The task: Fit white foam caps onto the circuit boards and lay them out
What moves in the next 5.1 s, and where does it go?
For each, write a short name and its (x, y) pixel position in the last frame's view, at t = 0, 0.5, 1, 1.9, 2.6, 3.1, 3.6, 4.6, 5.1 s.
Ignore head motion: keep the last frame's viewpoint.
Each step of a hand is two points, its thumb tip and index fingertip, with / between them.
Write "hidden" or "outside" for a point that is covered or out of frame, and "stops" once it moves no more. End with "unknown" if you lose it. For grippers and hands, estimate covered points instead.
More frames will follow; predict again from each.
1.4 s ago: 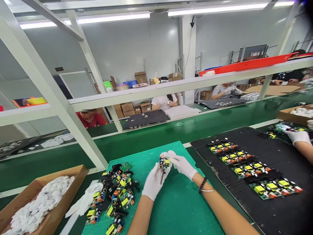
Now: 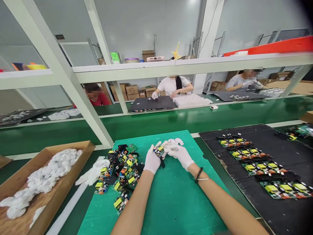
green circuit board with yellow transformers and black flap: (159, 152) (164, 154) (164, 153) (166, 155) (166, 155) (166, 155) (166, 156) (169, 156) (167, 158)
white foam cap: hidden hidden (171, 149) hidden (174, 152) (174, 152) (173, 149) (170, 156) (168, 159)
left hand: (154, 144)/(161, 140) (161, 144)/(169, 141) (162, 144)/(170, 143) (162, 148)/(168, 148) (164, 146)/(169, 147) (164, 148)/(169, 147) (165, 146)/(171, 144) (168, 148)/(173, 145) (165, 150)/(169, 147)
right hand: (168, 150)/(167, 148) (168, 154)/(169, 153) (168, 157)/(168, 146) (169, 157)/(165, 145) (170, 158)/(167, 143) (169, 160)/(166, 146) (171, 152)/(167, 140) (170, 158)/(166, 146) (174, 146)/(164, 151)

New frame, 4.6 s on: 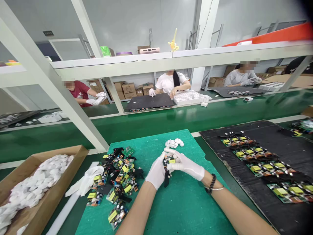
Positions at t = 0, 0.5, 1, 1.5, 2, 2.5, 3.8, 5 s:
green circuit board with yellow transformers and black flap: (169, 162) (167, 164) (167, 165) (166, 164) (166, 166) (166, 165) (172, 157) (177, 171)
white foam cap: (170, 161) (168, 165) (168, 165) (168, 166) (168, 168) hidden hidden (176, 170)
left hand: (167, 152)/(173, 149) (165, 154)/(169, 151) (166, 156)/(172, 154) (166, 154)/(170, 156) (167, 154)/(172, 155) (166, 155)/(169, 157) (168, 153)/(179, 157) (173, 156)/(188, 167)
right hand: (170, 164)/(165, 150) (174, 150)/(164, 155) (168, 165)/(163, 154) (172, 171)/(165, 154) (173, 168)/(165, 156) (167, 170)/(162, 154) (174, 152)/(167, 145) unknown

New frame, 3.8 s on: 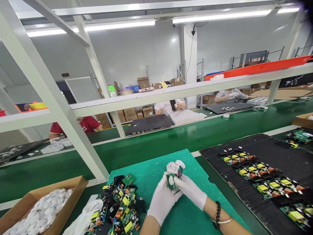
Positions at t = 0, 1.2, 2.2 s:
green circuit board with yellow transformers and black flap: (173, 181) (180, 198) (168, 185)
white foam cap: hidden (179, 197) (168, 185)
left hand: (169, 177)/(179, 181) (174, 180)/(190, 192) (165, 176)/(171, 175)

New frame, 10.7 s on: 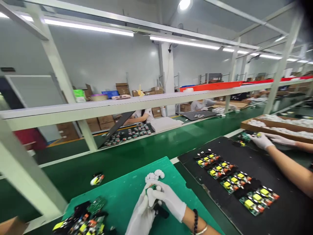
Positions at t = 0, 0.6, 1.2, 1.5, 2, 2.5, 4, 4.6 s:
green circuit board with yellow transformers and black flap: (153, 195) (152, 199) (151, 199) (150, 199) (150, 199) (148, 198) (152, 203) (152, 203)
right hand: (152, 193)/(148, 186) (153, 196)/(148, 189) (155, 187)/(149, 190) (154, 190)/(148, 187) (151, 198)/(148, 186) (153, 199)/(147, 186) (156, 193)/(153, 190) (154, 195)/(152, 191)

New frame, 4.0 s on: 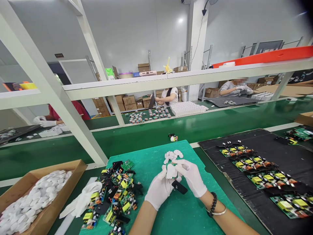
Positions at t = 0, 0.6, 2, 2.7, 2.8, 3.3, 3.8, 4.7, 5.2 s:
left hand: (166, 168)/(173, 167) (167, 167)/(173, 166) (165, 166)/(173, 164) (164, 166)/(168, 170) (164, 166)/(168, 170) (163, 164)/(170, 165) (169, 168)/(172, 172) (174, 169)/(178, 171) (177, 171)/(180, 163)
right hand: (177, 166)/(173, 163) (174, 166)/(173, 163) (178, 162)/(171, 161) (176, 165)/(169, 161) (175, 166)/(169, 160) (175, 166)/(169, 159) (172, 172)/(171, 162) (174, 168)/(171, 167) (175, 169)/(171, 169)

